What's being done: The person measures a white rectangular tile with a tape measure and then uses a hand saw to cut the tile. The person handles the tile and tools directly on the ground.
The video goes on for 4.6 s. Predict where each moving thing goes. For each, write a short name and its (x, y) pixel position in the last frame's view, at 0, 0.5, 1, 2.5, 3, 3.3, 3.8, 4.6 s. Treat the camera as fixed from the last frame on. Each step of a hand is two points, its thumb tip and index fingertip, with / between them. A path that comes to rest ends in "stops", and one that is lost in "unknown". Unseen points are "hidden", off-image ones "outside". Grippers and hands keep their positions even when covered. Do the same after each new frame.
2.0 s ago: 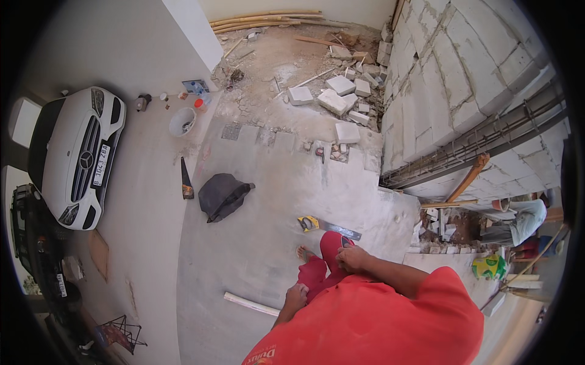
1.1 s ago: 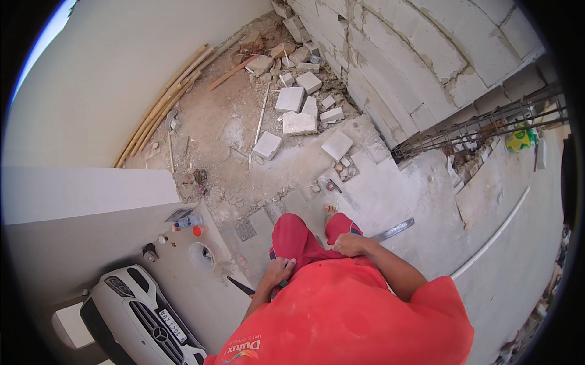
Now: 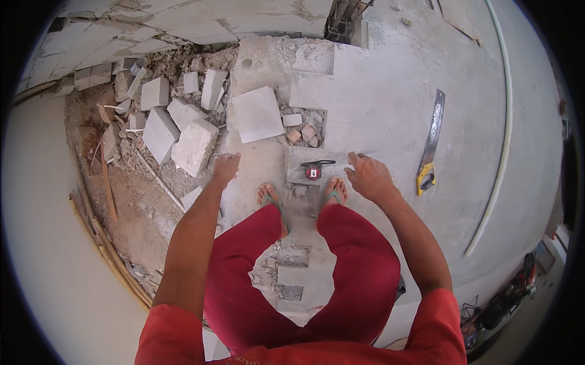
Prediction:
white square block: (257, 114) (266, 110) (303, 102) (366, 120) stops
red and black tape measure: (314, 172) (314, 172) (314, 172) (324, 146) (319, 145) (315, 142) (306, 130) (312, 99)
left hand: (238, 153)/(239, 162) (244, 113)/(242, 117) (297, 118)/(276, 102) (325, 140)/(324, 131) (324, 140)/(322, 137) (323, 145)/(319, 141) (312, 130)/(304, 131) (323, 99)/(314, 99)
right hand: (347, 173)/(354, 166) (274, 135)/(284, 121) (311, 126)/(322, 116) (316, 157)/(330, 134) (316, 150)/(322, 144) (324, 147)/(329, 144) (361, 128)/(362, 127) (362, 105)/(366, 102)

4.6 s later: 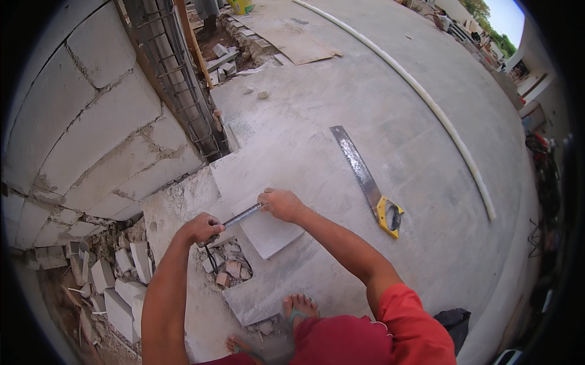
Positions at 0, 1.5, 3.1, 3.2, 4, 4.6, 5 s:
red and black tape measure: (207, 237) (215, 228) (210, 231) stops
left hand: (223, 229)/(217, 235) (229, 219)/(229, 223) (220, 222)/(222, 228) stops
right hand: (262, 210)/(265, 204) (270, 193)/(269, 188) (285, 188)/(280, 188) (285, 188)/(280, 187) (286, 193)/(277, 182) stops

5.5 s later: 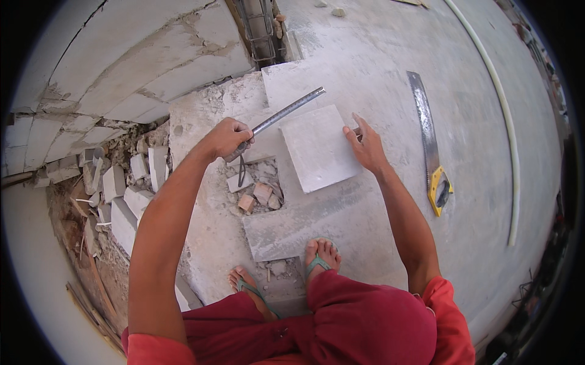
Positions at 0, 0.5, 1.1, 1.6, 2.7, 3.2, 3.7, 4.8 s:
white square block: (321, 149) (306, 149) (270, 162) (206, 168) (153, 174) stops
larger white rectangular block: (123, 224) (123, 224) (123, 224) (123, 224) (129, 224) (125, 225) (81, 201) (342, 164)
red and black tape measure: (237, 150) (163, 282) (205, 276) (221, 269) (212, 264) (212, 264) (212, 264) hidden
left hand: (250, 136)/(248, 146) (178, 274)/(179, 277) (207, 258)/(214, 261) (227, 255)/(226, 255) (136, 244)/(147, 240) (124, 236)/(136, 245) (84, 202)/(64, 200) (229, 188)/(241, 188)
right hand: (344, 131)/(352, 117) (321, 157)/(331, 133) (290, 176)/(286, 134) (226, 171)/(187, 161) (439, 164)/(437, 145) (425, 185)/(426, 174) (337, 201)/(329, 177) (373, 156)/(374, 145)

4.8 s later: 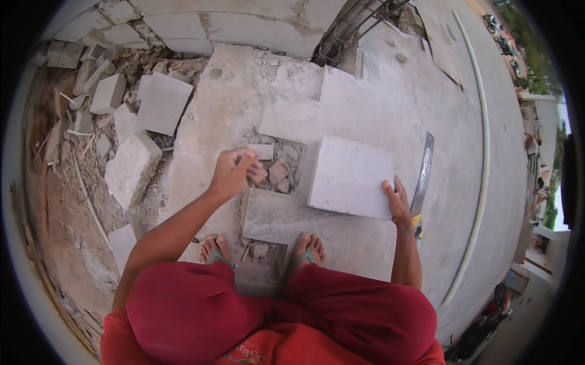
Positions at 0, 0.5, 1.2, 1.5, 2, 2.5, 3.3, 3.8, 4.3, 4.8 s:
red and black tape measure: hidden (190, 224) (311, 170) (314, 162) (285, 139) (287, 139) (295, 139) stops
left hand: (253, 154)/(259, 159) (196, 235)/(187, 208) (304, 189)/(305, 142) (322, 165)/(306, 161) (308, 138)/(285, 147) (309, 143)/(291, 147) (309, 137)/(305, 145) stops
right hand: (384, 181)/(383, 173) (381, 163)/(387, 158) (295, 156)/(294, 162) (332, 158)/(329, 168) (367, 150)/(370, 144) (368, 154)/(368, 147) (372, 153)/(372, 146) (375, 152)/(375, 146) stops

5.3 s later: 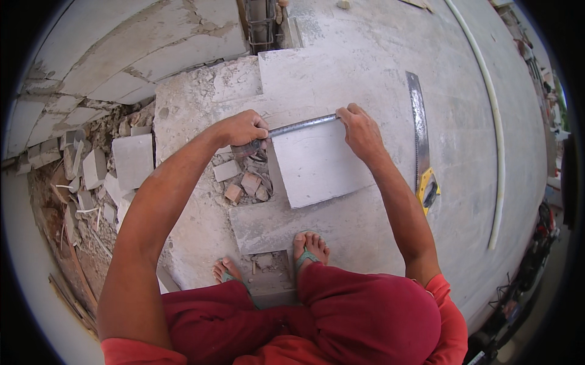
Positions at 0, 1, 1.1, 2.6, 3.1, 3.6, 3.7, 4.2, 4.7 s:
red and black tape measure: (246, 148) (245, 149) (244, 149) (247, 156) (258, 205) (254, 246) (250, 245) (205, 224) (198, 217)
left hand: (267, 136)/(265, 144) (267, 138)/(265, 147) (267, 137)/(264, 146) (268, 147)/(265, 157) (278, 190)/(275, 198) (280, 230)/(269, 236) (276, 223)/(265, 230) (206, 201)/(201, 202) (192, 198)/(183, 197)
right hand: (351, 123)/(343, 116) (350, 124)/(343, 117) (350, 124)/(343, 117) (352, 134)/(346, 131) (361, 181)/(354, 173) (331, 237)/(330, 230) (301, 241)/(298, 232) (365, 184)/(373, 173) (402, 193)/(418, 187)

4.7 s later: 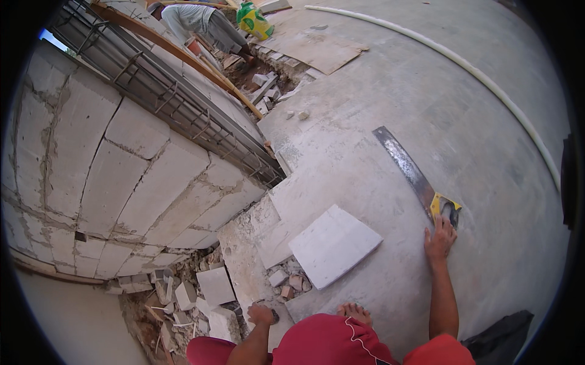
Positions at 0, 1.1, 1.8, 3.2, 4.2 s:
larger white rectangular block: (335, 245) (324, 220) (329, 225) stops
hand saw with yellow handle: (420, 182) (390, 193) (358, 240) (354, 249) (343, 226)
left hand: (263, 304)/(257, 305) (326, 246)/(310, 228) (321, 192)/(317, 198) (322, 191)/(314, 198) (319, 200)/(312, 194)
right hand: (428, 231)/(438, 214) (404, 236)/(407, 237) (382, 288)/(389, 268) (376, 297)/(384, 275) (367, 265)/(367, 255)

